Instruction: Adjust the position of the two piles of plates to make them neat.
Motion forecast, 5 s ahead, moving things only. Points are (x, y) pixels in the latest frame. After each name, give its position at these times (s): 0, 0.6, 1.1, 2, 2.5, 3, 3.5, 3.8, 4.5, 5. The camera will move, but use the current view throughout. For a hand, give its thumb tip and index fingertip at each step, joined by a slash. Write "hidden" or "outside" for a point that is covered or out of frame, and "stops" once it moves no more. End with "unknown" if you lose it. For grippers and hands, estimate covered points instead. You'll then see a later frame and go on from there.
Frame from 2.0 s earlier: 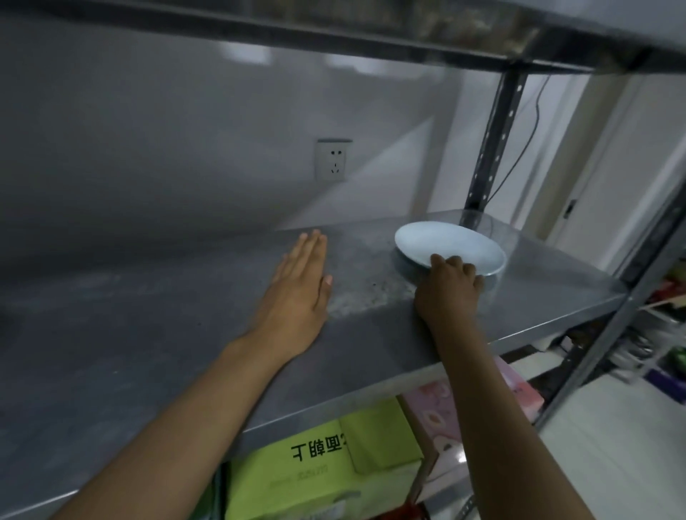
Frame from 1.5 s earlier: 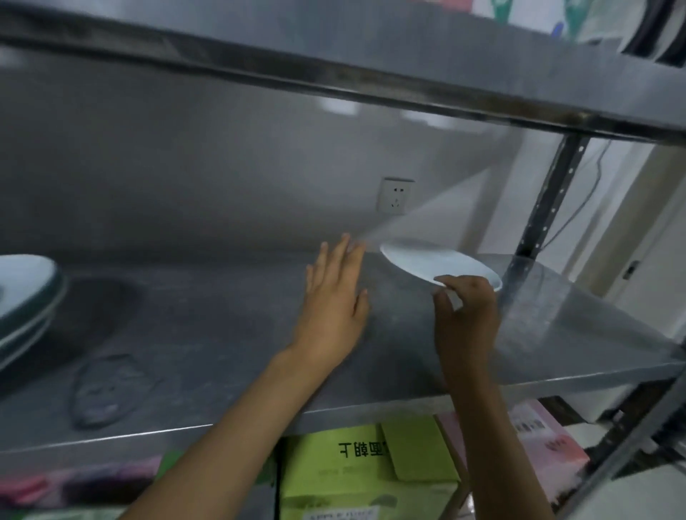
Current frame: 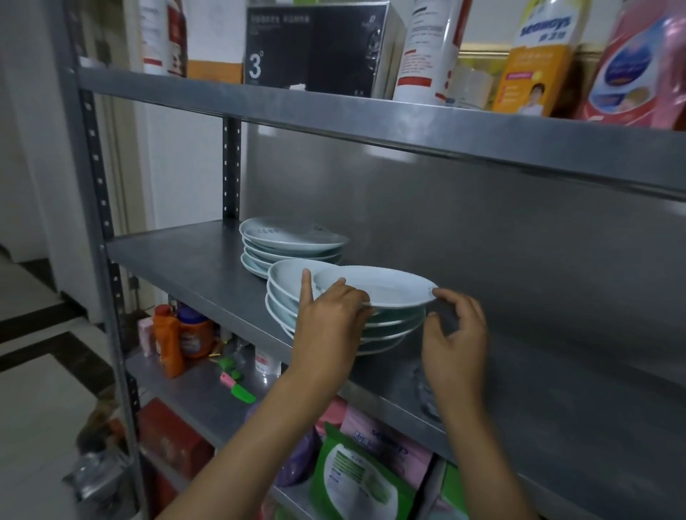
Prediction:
pale blue plate: (375, 286) (367, 288) (367, 288) (375, 297) (377, 297) (377, 299) (374, 299) (372, 297) (359, 293) (353, 296)
stack of pale blue plates: (345, 313) (345, 313) (353, 313) (362, 320) (353, 317) (352, 317) stops
left hand: (365, 306)/(362, 311) (271, 314)/(282, 302) (243, 287)/(281, 305) (265, 276)/(302, 292) (268, 260)/(296, 265) (293, 256)/(304, 253) (293, 261)/(309, 258) (293, 264)/(311, 259) (302, 267)/(321, 265) (299, 260)/(313, 262)
right hand: (436, 317)/(431, 291) (441, 315)/(435, 314) (431, 310)/(411, 308) (413, 337)/(406, 327) (462, 307)/(448, 305) (451, 301)/(426, 291) (438, 301)/(407, 295) (434, 301)/(408, 295) (413, 294)/(405, 299) (424, 303)/(431, 296)

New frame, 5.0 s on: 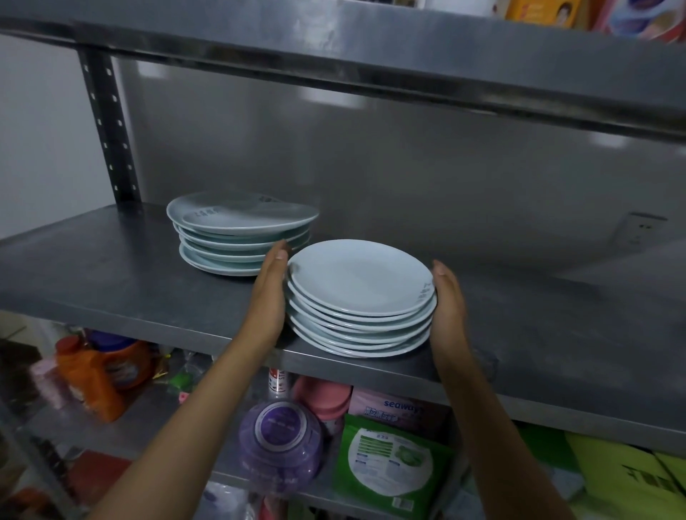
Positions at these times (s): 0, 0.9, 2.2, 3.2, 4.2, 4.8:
stack of pale blue plates: (242, 232) (242, 232) (242, 232) (236, 233) (184, 257) (176, 260)
left hand: (286, 247)/(293, 244) (295, 257)/(297, 247) (177, 236)/(197, 221) (133, 202)/(185, 229) (62, 227)/(125, 268) (61, 241)/(122, 273)
right hand: (438, 268)/(434, 258) (401, 285)/(405, 267) (247, 247)/(256, 228) (263, 242)/(272, 244) (233, 266)/(230, 263) (223, 271)/(229, 270)

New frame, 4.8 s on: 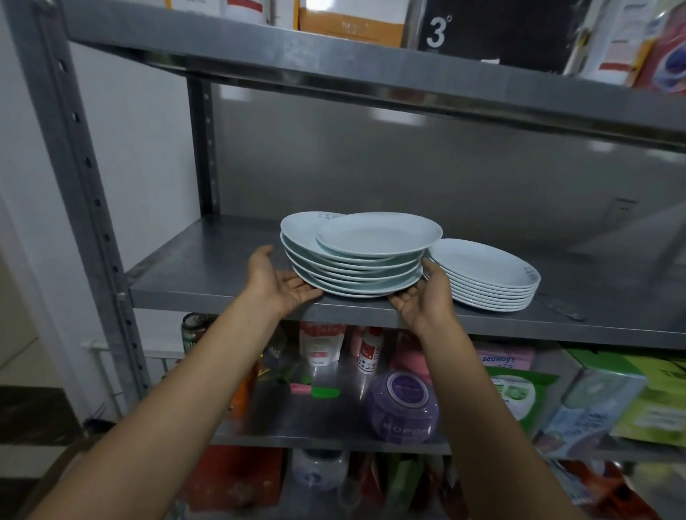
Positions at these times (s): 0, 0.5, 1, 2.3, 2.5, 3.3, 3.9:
left hand: (280, 245)/(310, 270) (275, 235)/(288, 249) (291, 197)/(295, 208) (296, 216)/(305, 217) (303, 215)/(310, 222) (311, 227)/(306, 220) (310, 227)/(305, 220)
right hand: (413, 257)/(397, 259) (432, 246)/(411, 251) (431, 229)/(438, 221) (403, 242)/(399, 238) (394, 240)/(390, 241) (388, 253)/(406, 238) (393, 254)/(406, 238)

